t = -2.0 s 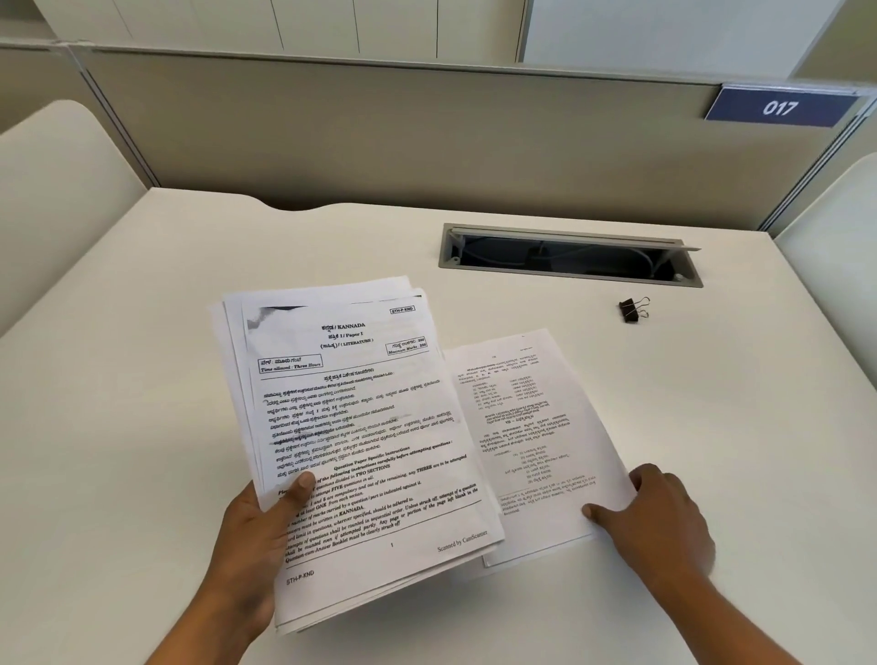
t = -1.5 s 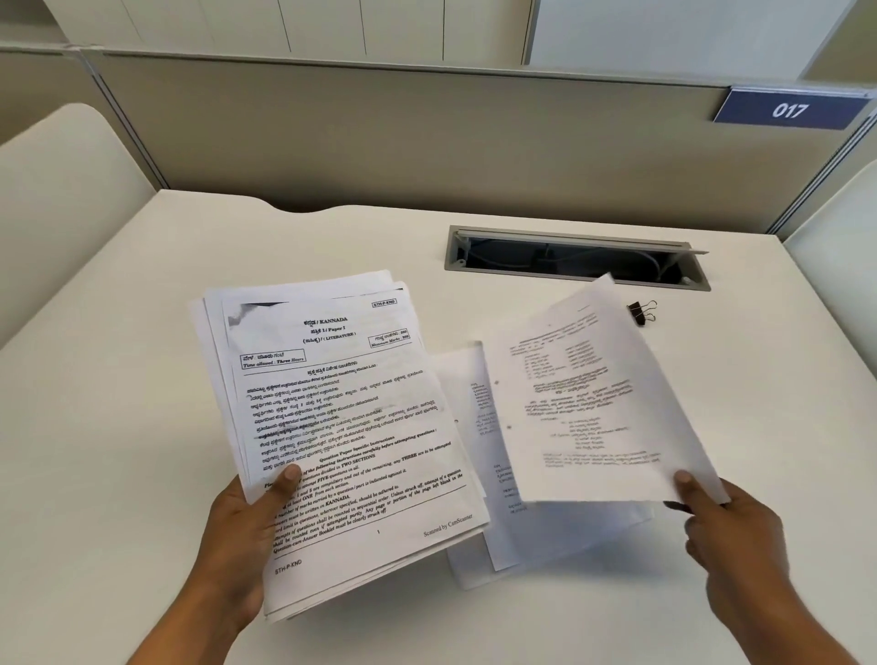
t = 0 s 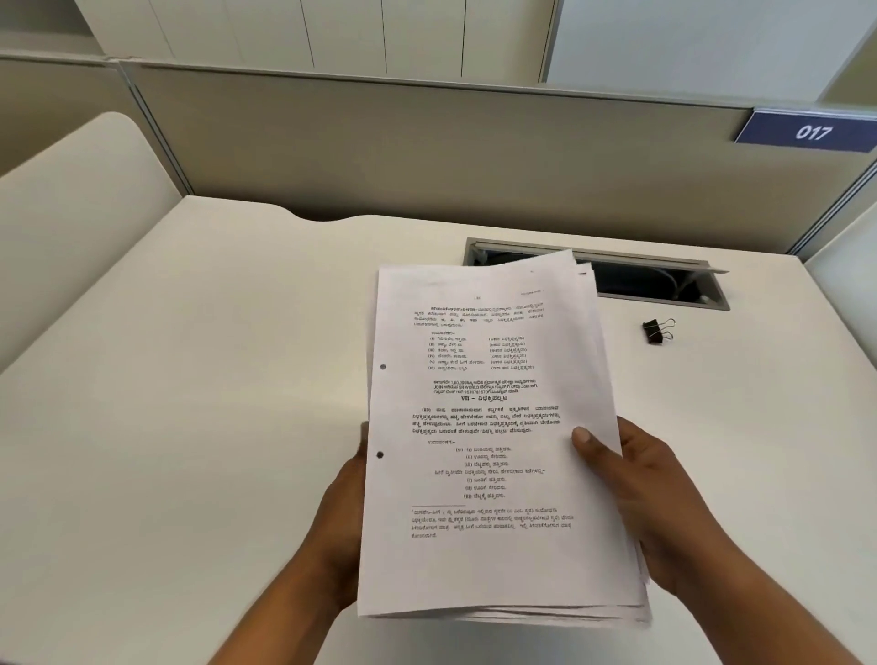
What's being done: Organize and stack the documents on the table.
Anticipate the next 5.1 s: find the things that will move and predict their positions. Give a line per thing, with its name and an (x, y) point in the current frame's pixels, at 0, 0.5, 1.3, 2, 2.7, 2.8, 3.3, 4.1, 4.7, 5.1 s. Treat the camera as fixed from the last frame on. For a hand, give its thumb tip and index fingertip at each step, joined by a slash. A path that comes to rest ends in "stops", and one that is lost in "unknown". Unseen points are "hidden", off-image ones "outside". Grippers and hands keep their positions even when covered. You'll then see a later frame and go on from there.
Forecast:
stack of printed papers: (502, 447) (509, 439) (410, 443) (387, 454) (395, 459) (392, 469) (459, 448) (480, 448) (521, 414) (510, 413)
hole-punched sheet with lists: (493, 436) (504, 430) (411, 441) (390, 449) (388, 445) (375, 446) hidden hidden hidden hidden
hole-punched sheet with two tables: hidden hidden (568, 457) (570, 444) (544, 385) (519, 398) (466, 441) (483, 445) (520, 414) (510, 413)
left hand: (399, 430)/(437, 453) (427, 442)/(448, 431) (363, 467)/(373, 453) (353, 477)/(350, 459) (369, 467)/(376, 452) (379, 459)/(388, 447) (409, 446)/(415, 437) (424, 460)/(429, 442) (460, 424)/(458, 397) (449, 421)/(453, 408)
right hand: (576, 431)/(555, 425) (585, 428)/(564, 426) (582, 520)/(650, 505) (647, 513)/(640, 505) (630, 483)/(619, 474) (611, 486)/(602, 477) (564, 500)/(564, 487) (548, 475)/(538, 443) (548, 445)/(560, 411) (589, 426)/(559, 416)

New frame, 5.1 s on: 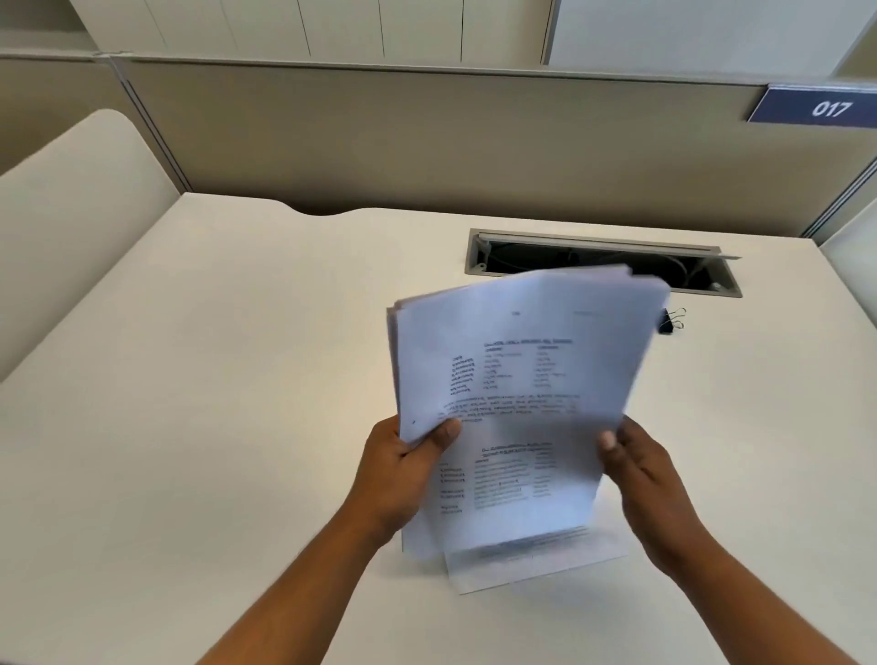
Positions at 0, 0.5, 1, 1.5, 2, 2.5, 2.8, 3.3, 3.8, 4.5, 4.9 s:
stack of printed papers: (518, 411) (432, 469) (433, 473) (402, 471) (428, 485) (456, 507) (463, 482) (535, 358) (551, 342) (552, 324) (557, 324)
hole-punched sheet with two tables: (518, 411) (432, 469) (433, 473) (402, 471) (428, 485) hidden hidden hidden hidden hidden hidden
sheet with dense text: (532, 559) (561, 439) (562, 443) (609, 408) (578, 400) (465, 492) (467, 469) (539, 351) (556, 320) (558, 290) (564, 293)
left hand: (455, 420)/(459, 407) (382, 454)/(391, 429) (384, 456)/(389, 433) (366, 453)/(358, 430) (384, 456)/(385, 440) (411, 466)/(407, 458) (424, 462)/(417, 440) (473, 385)/(473, 357) (503, 334)/(494, 311) (508, 320)/(491, 292) (504, 326)/(505, 291)
right hand: (601, 424)/(569, 413) (580, 533)/(616, 507) (581, 521)/(610, 515) (687, 485)/(683, 477) (640, 488)/(632, 482) (541, 544)/(537, 540) (547, 502)/(557, 479) (585, 386)/(586, 387) (588, 354)/(591, 334) (596, 332)/(607, 284) (602, 329)/(603, 295)

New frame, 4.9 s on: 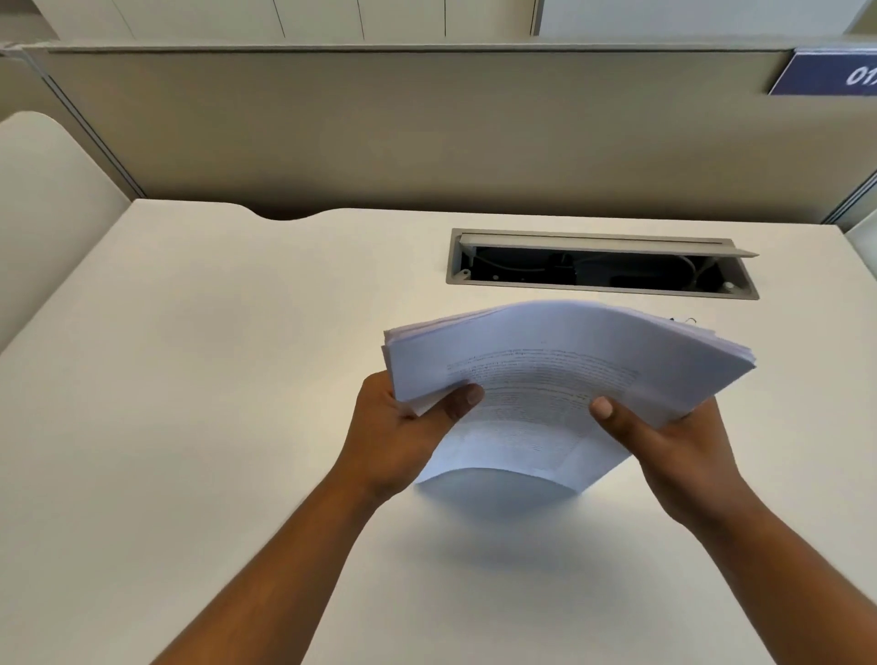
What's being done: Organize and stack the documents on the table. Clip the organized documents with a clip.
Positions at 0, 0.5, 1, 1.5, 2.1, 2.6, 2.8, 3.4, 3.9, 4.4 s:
stack of printed papers: (541, 391) (540, 391) (519, 413) (514, 475) (506, 482) (505, 487) (509, 486) (511, 477) (511, 489) (509, 487)
sheet with dense text: (541, 391) (540, 391) (519, 413) (514, 475) (506, 482) (505, 487) (509, 486) (511, 477) (511, 489) (509, 487)
black binder clip: (677, 322) (677, 322) (677, 322) (677, 322) (677, 322) (677, 322) (677, 322) (657, 325) (542, 340) (497, 360)
left hand: (477, 385)/(474, 349) (475, 409)/(479, 375) (467, 425)/(468, 404) (438, 387)/(442, 376) (448, 386)/(451, 373) (448, 374)/(451, 365) stops
right hand: (598, 404)/(599, 352) (581, 414)/(582, 373) (565, 425)/(557, 413) (552, 454)/(546, 445) (512, 475)/(515, 430) (528, 446)/(528, 409) (624, 353)/(635, 340) (668, 323)/(669, 322) (556, 348)/(558, 344) (507, 373)/(499, 343)

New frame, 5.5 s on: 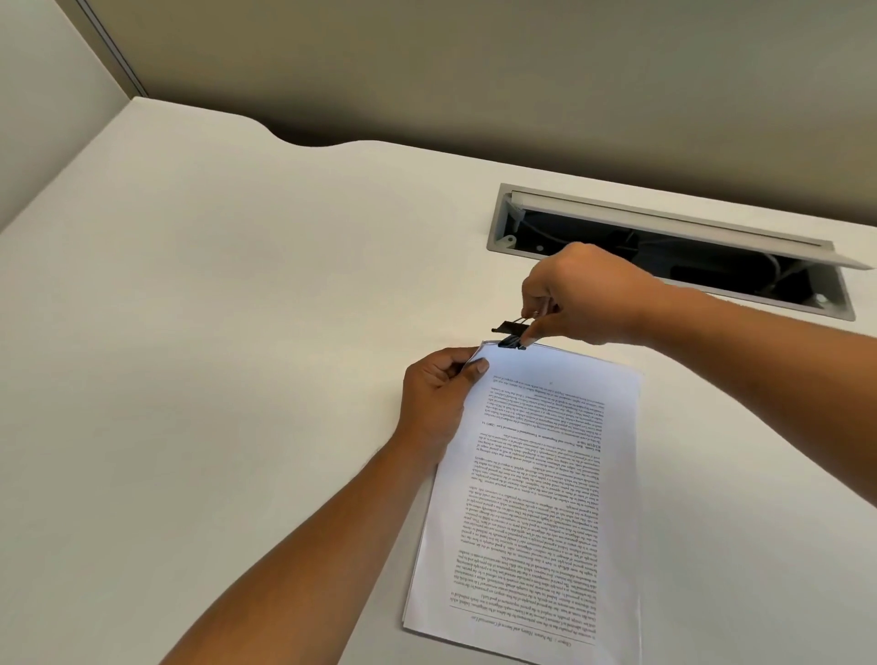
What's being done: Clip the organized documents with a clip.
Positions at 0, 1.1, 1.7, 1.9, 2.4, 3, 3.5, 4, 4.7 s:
stack of printed papers: (534, 500) (535, 494) (553, 485) (556, 481) (535, 487) (524, 469) (451, 417) (405, 287) (401, 275)
sheet with dense text: (534, 500) (535, 494) (553, 485) (556, 481) (535, 487) (524, 469) (451, 417) (405, 287) (401, 275)
black binder clip: (513, 333) (500, 339) (508, 323) (527, 328) (484, 342) (475, 304) (407, 263) (366, 164) (371, 167)
left hand: (482, 364)/(488, 349) (475, 363)/(475, 356) (485, 386)/(489, 385) (476, 453)/(485, 441) (448, 471)/(453, 471) (412, 501)/(424, 476) (353, 447)/(362, 424) (327, 316)/(338, 299) (332, 290)/(321, 276)
right hand: (515, 336)/(527, 311) (600, 340)/(590, 356) (625, 458)/(613, 437) (635, 454)/(621, 438) (628, 565)/(607, 559) (620, 566)/(598, 549) (538, 519)/(524, 487) (479, 358)/(469, 339) (459, 326)/(476, 316)

